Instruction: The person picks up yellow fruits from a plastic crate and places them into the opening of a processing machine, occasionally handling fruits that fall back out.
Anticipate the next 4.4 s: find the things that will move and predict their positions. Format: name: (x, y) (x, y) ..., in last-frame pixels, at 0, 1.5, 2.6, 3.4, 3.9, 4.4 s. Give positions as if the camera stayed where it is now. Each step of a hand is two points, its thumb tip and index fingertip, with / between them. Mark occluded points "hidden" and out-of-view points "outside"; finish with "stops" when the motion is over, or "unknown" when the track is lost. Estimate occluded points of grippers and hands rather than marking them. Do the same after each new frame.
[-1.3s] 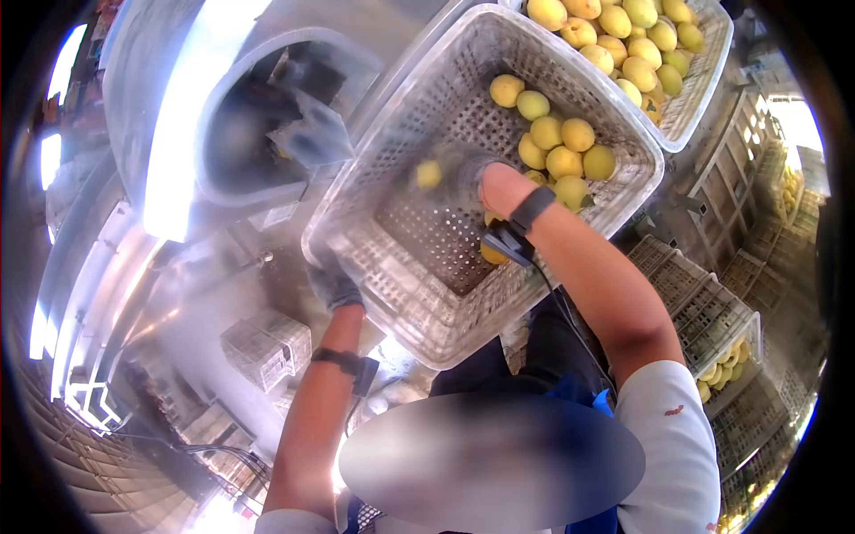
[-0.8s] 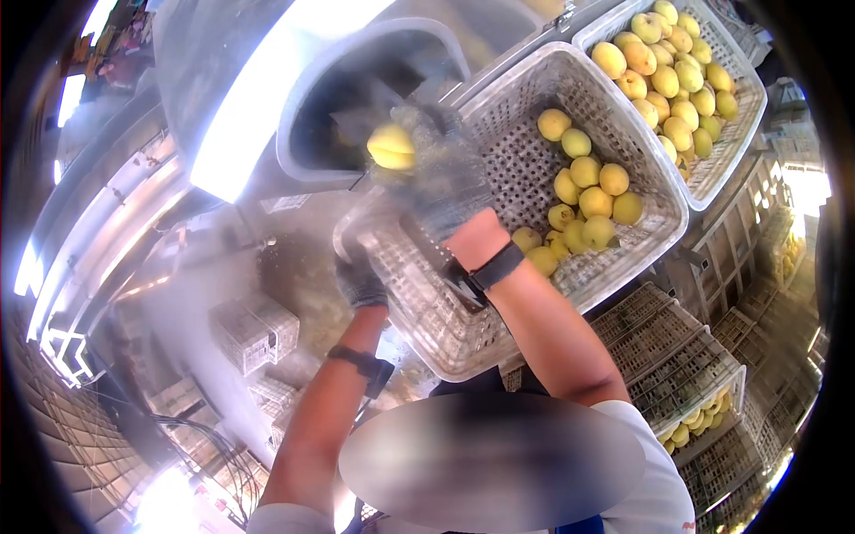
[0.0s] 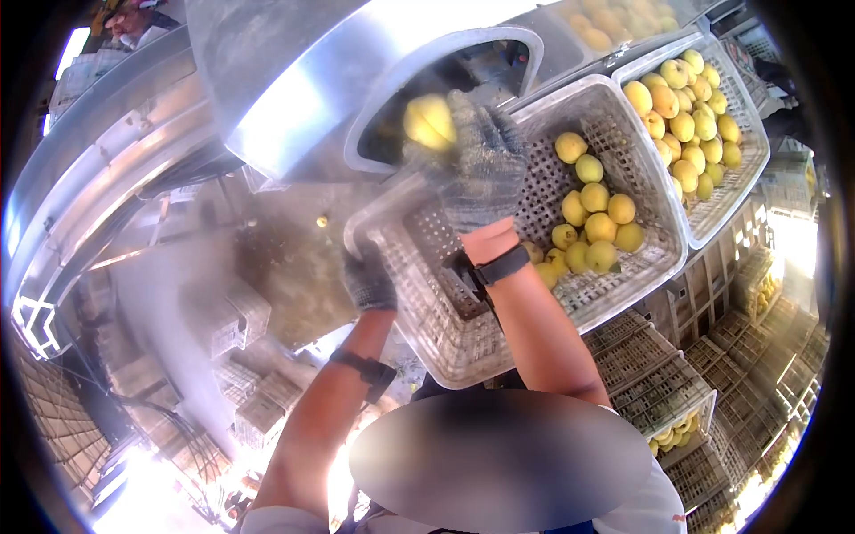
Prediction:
yellow fruit: hidden hidden (429, 132) (422, 120) (408, 104) hidden
right hand: (408, 144)/(450, 92) (545, 284)/(528, 267) (413, 155)/(450, 101) (400, 148)/(445, 84) (372, 127)/(402, 61) (567, 187)/(570, 177)

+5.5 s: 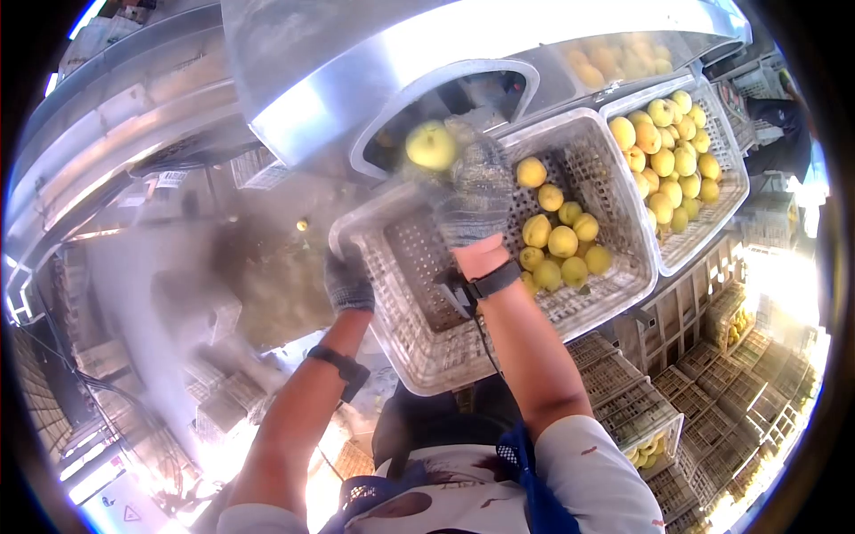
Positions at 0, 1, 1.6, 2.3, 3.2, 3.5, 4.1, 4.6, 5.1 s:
golden yellow fruit: (530, 172) (526, 171) (510, 180) (429, 147) hidden hidden hidden hidden hidden
golden yellow fruit: (550, 198) (550, 198) (550, 198) (550, 198) (550, 198) (550, 193) (486, 163) (429, 146) (416, 124)
right hand: (410, 169)/(447, 125) (526, 165)/(530, 162) (491, 194)/(504, 175) (410, 170)/(448, 120) (509, 206)/(518, 193) (551, 195)/(559, 182) (463, 181)/(500, 138) (412, 172)/(451, 122) (395, 138)/(430, 92)

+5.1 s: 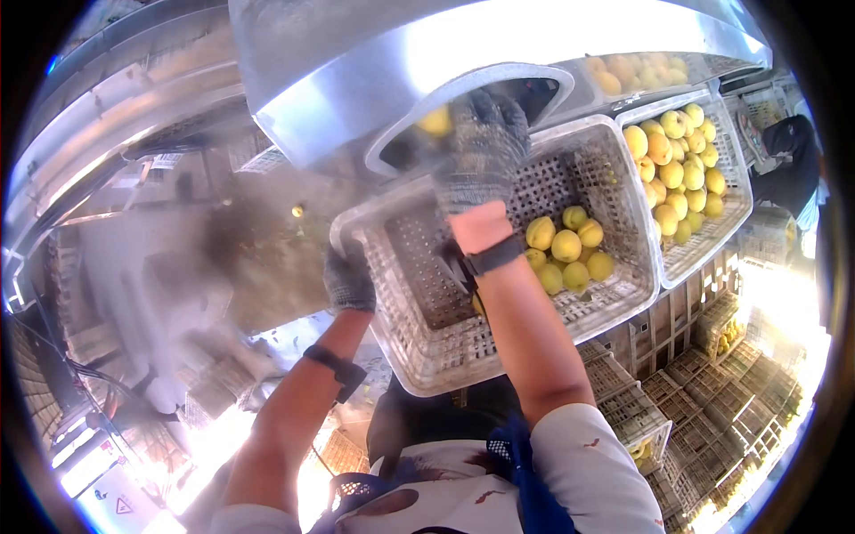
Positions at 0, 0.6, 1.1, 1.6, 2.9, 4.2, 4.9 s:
yellow fruit: (566, 246) (566, 246) (541, 245) (471, 199) (447, 140) hidden hidden
yellow fruit: (540, 232) (540, 232) (540, 232) (540, 232) (540, 232) (417, 239) (455, 151)
right hand: (408, 134)/(448, 87) (579, 275)/(585, 267) (529, 242)/(554, 223) (450, 222)/(493, 161) (422, 160)/(473, 111) (409, 236)/(411, 213) (449, 171)/(477, 132)

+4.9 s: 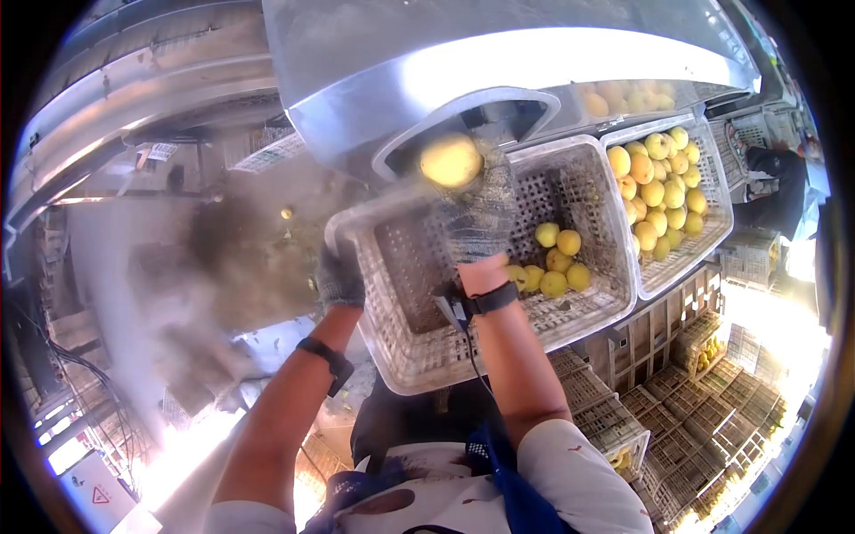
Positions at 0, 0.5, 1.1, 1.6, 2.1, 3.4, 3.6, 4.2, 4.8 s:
yellow fruit: (450, 160) (427, 128) hidden hidden hidden hidden hidden hidden hidden
greenish-yellow fruit: (514, 278) (514, 278) (514, 278) (498, 257) (447, 157) (446, 148) (436, 131) hidden hidden
greenish-yellow fruit: (548, 234) (548, 234) (548, 234) (548, 234) (548, 234) (548, 234) (548, 234) (548, 234) (517, 203)
right hand: (443, 178)/(471, 144) (422, 142)/(463, 100) (513, 260)/(516, 252) (488, 276)/(496, 239) (433, 170)/(454, 141) (417, 169)/(466, 128) (410, 153)/(452, 110) (510, 234)/(501, 220) (515, 208)/(517, 189)

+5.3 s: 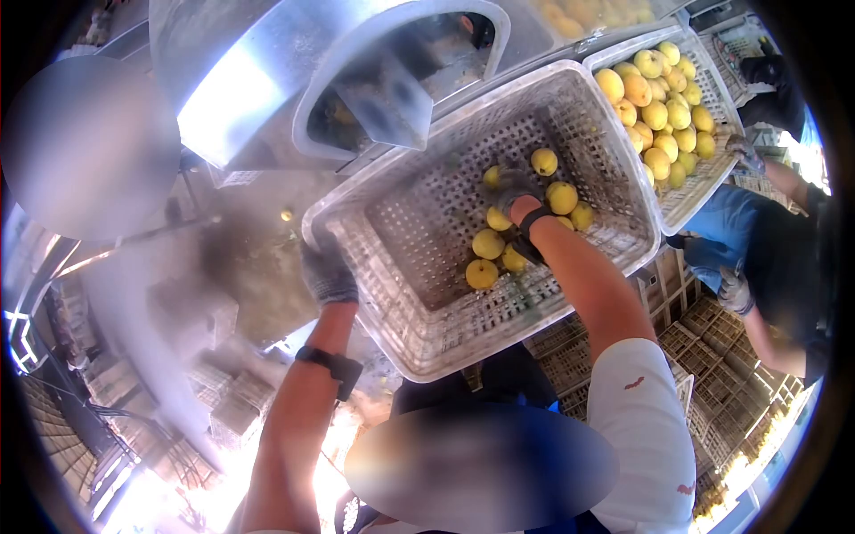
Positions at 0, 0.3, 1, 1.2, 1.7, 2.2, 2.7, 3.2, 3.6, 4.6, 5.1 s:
greenish-yellow fruit: (496, 178) (476, 186) (375, 103) (371, 89) hidden hidden hidden hidden hidden hidden hidden
yellow fruit: (498, 218) (498, 218) (498, 218) (498, 218) (498, 218) (498, 218) (491, 206) (476, 191) (427, 123) (390, 108) hidden
right hand: (479, 186)/(498, 164) (471, 195)/(477, 166) (371, 147)/(422, 85) (369, 140)/(413, 80) (305, 91)/(347, 39) (523, 203)/(521, 197) (497, 221)/(494, 197) (477, 228)/(488, 156) (406, 152)/(433, 80) (369, 139)/(407, 79) (315, 109)/(340, 59)

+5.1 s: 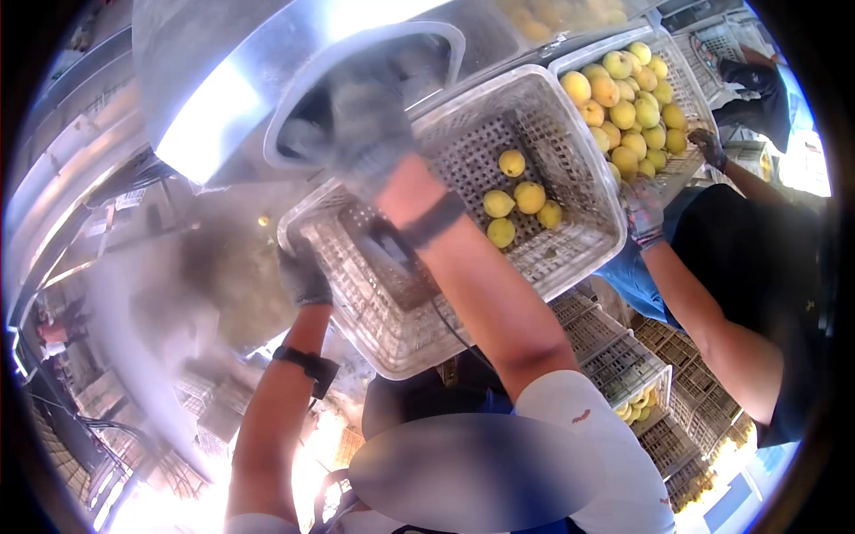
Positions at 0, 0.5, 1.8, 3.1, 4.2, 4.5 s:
golden yellow fruit: (512, 163) (511, 165) (345, 112) stops
right hand: (286, 123)/(309, 74) (510, 146)/(507, 133) (330, 133)/(373, 87) (343, 140)/(356, 90) (364, 134)/(352, 85) (339, 144)/(359, 87)

